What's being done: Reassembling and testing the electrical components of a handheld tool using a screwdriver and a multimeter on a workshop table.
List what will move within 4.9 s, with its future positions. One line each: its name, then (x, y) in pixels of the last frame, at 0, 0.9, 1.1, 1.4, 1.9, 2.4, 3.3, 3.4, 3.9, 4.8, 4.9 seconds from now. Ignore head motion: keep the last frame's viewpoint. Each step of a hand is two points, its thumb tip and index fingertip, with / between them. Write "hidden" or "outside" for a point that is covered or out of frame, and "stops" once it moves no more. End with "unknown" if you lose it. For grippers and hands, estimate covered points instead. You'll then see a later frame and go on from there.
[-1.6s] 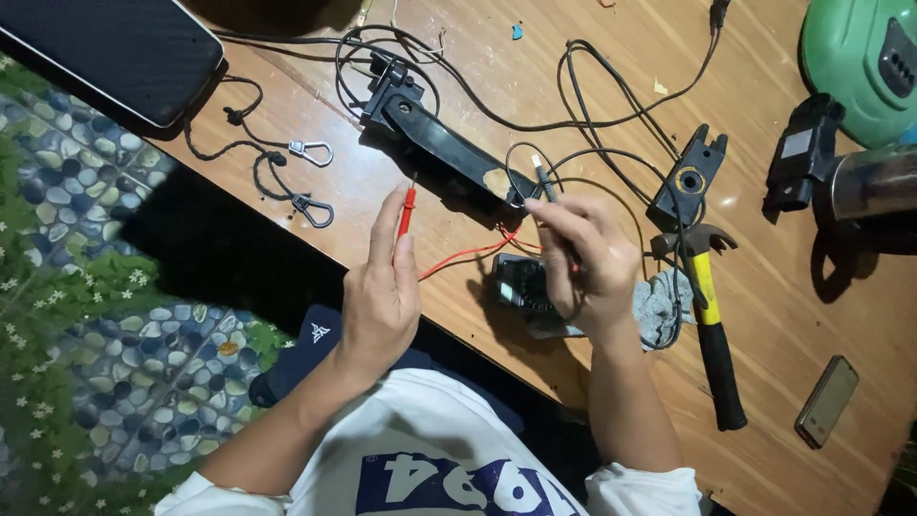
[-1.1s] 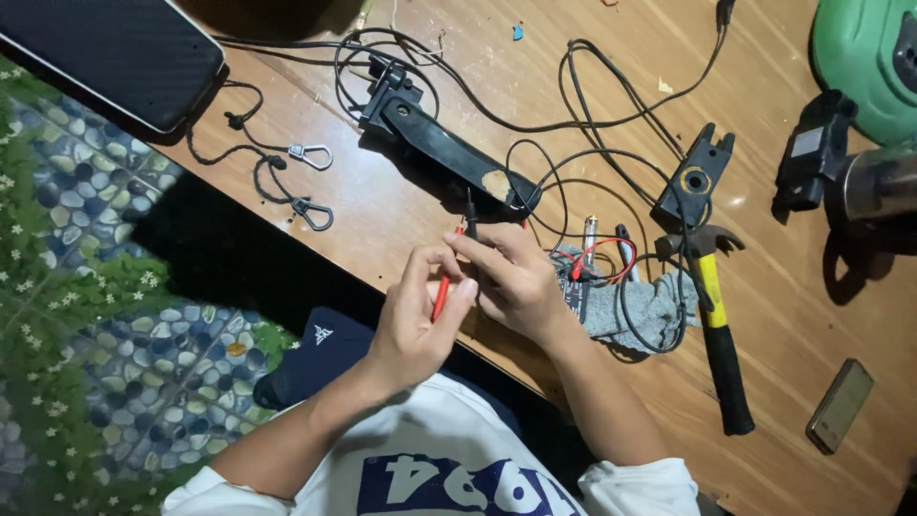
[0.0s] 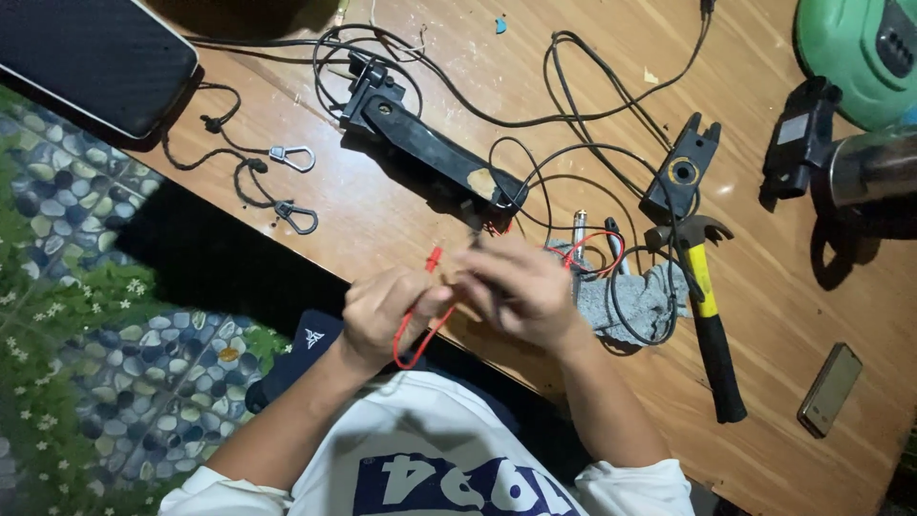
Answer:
red multimeter probe: (424, 278) (376, 264) (406, 277) (404, 281) (395, 281) (373, 228) (379, 202) (380, 200) (392, 195) (411, 181) (409, 179)
black multimeter probe: (476, 238) (524, 193) (534, 184) (548, 171) (577, 163) (490, 202) (489, 185) (480, 185) (464, 191) stops
long black plastic tool housing: (433, 148) (433, 148) (433, 148) (434, 139) (434, 117) (425, 126) stops
left hand: (448, 286)/(438, 288) (356, 244)/(382, 283) (390, 252)/(409, 293) (386, 257)/(406, 300) (371, 255)/(394, 303) (348, 194)/(374, 235) (356, 167)/(382, 207) (358, 166)/(382, 206) (371, 159)/(391, 198) (402, 139)/(414, 173) (402, 138)/(414, 171)
right hand: (474, 275)/(469, 252) outside (602, 265)/(602, 237) (504, 212)/(531, 202) (530, 174)/(551, 163) (494, 220)/(474, 203) (474, 181)/(474, 173) (469, 184)/(467, 177) (471, 199)/(468, 193) stops

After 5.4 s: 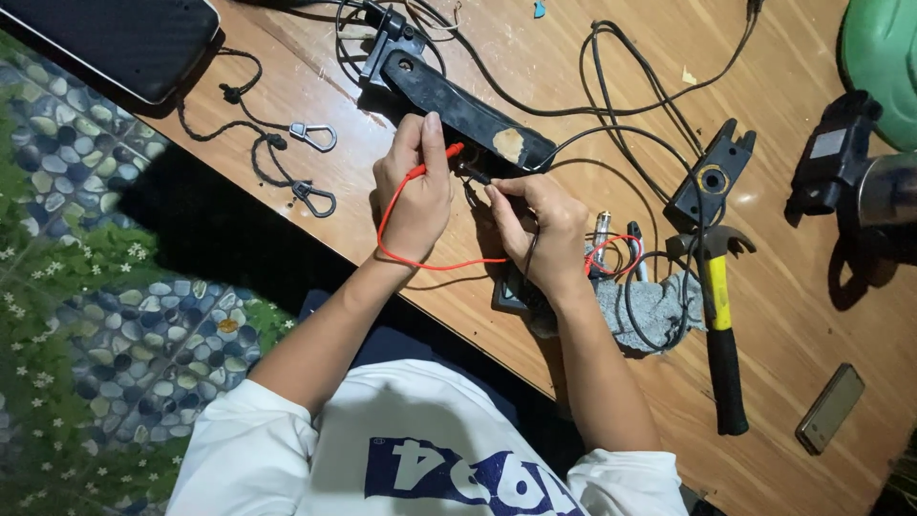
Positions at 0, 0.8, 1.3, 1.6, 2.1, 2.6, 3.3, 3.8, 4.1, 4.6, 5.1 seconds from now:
red multimeter probe: (436, 161) (439, 161) (441, 160) (441, 160) (437, 169) (426, 194) (434, 200) (425, 192) (429, 194) (434, 195) (438, 197)
black multimeter probe: (484, 179) (485, 180) (486, 180) (492, 187) (502, 186) (499, 189) (499, 189) (498, 188) (497, 190) (506, 188) (512, 186)
small round metal electrical component: (468, 158) (468, 158) (468, 158) (471, 169) (476, 174) (471, 176) stops
left hand: (430, 118)/(441, 149) (429, 118)/(448, 150) (435, 116)/(451, 148) (434, 117)/(449, 148) (431, 128)/(448, 162) (421, 152)/(439, 191) (435, 155)/(445, 195) (433, 146)/(437, 197) (433, 146)/(439, 199) (438, 150)/(441, 200) (444, 149)/(444, 201)

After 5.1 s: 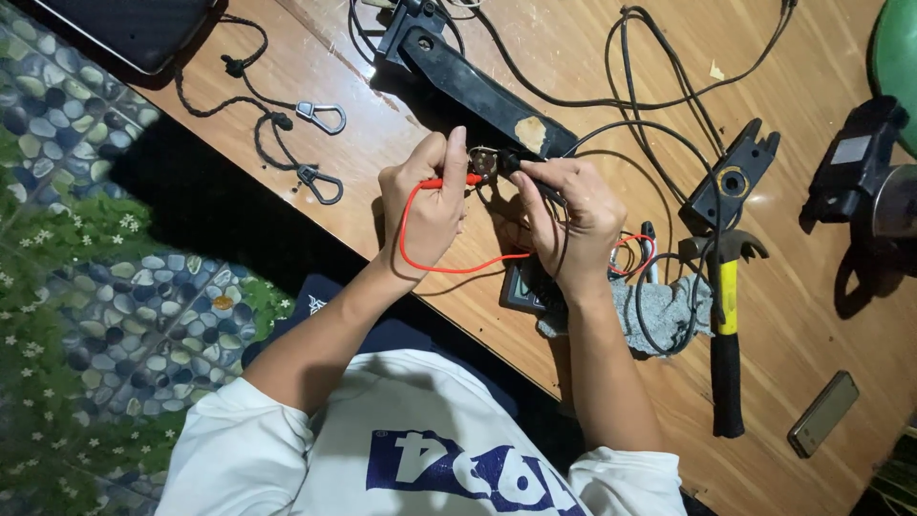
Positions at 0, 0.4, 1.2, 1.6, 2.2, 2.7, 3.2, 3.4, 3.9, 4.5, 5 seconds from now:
red multimeter probe: (450, 182) (450, 184) (445, 179) (450, 155) (467, 162) (470, 163) (464, 154) (460, 154) stops
black multimeter probe: (527, 175) (528, 170) (522, 166) (531, 138) (563, 147) (563, 143) (558, 133) stops
small round metal electrical component: (483, 162) (483, 164) (480, 161) (497, 137) (523, 146) (516, 147) (509, 139) stops
left hand: (459, 132)/(456, 187) (457, 132)/(452, 187) (454, 128)/(460, 171) (453, 104)/(458, 164) (478, 110)/(470, 178) (480, 97)/(476, 174) (474, 91)/(471, 168) (471, 91)/(470, 171) (472, 85)/(472, 164) (476, 84)/(475, 161) (466, 84)/(471, 161)
right hand: (519, 171)/(521, 163) (533, 166)/(527, 161) (521, 161)/(522, 155) (530, 136)/(530, 127) (566, 144)/(563, 136) (559, 139)/(561, 134) (553, 125)/(550, 129) stops

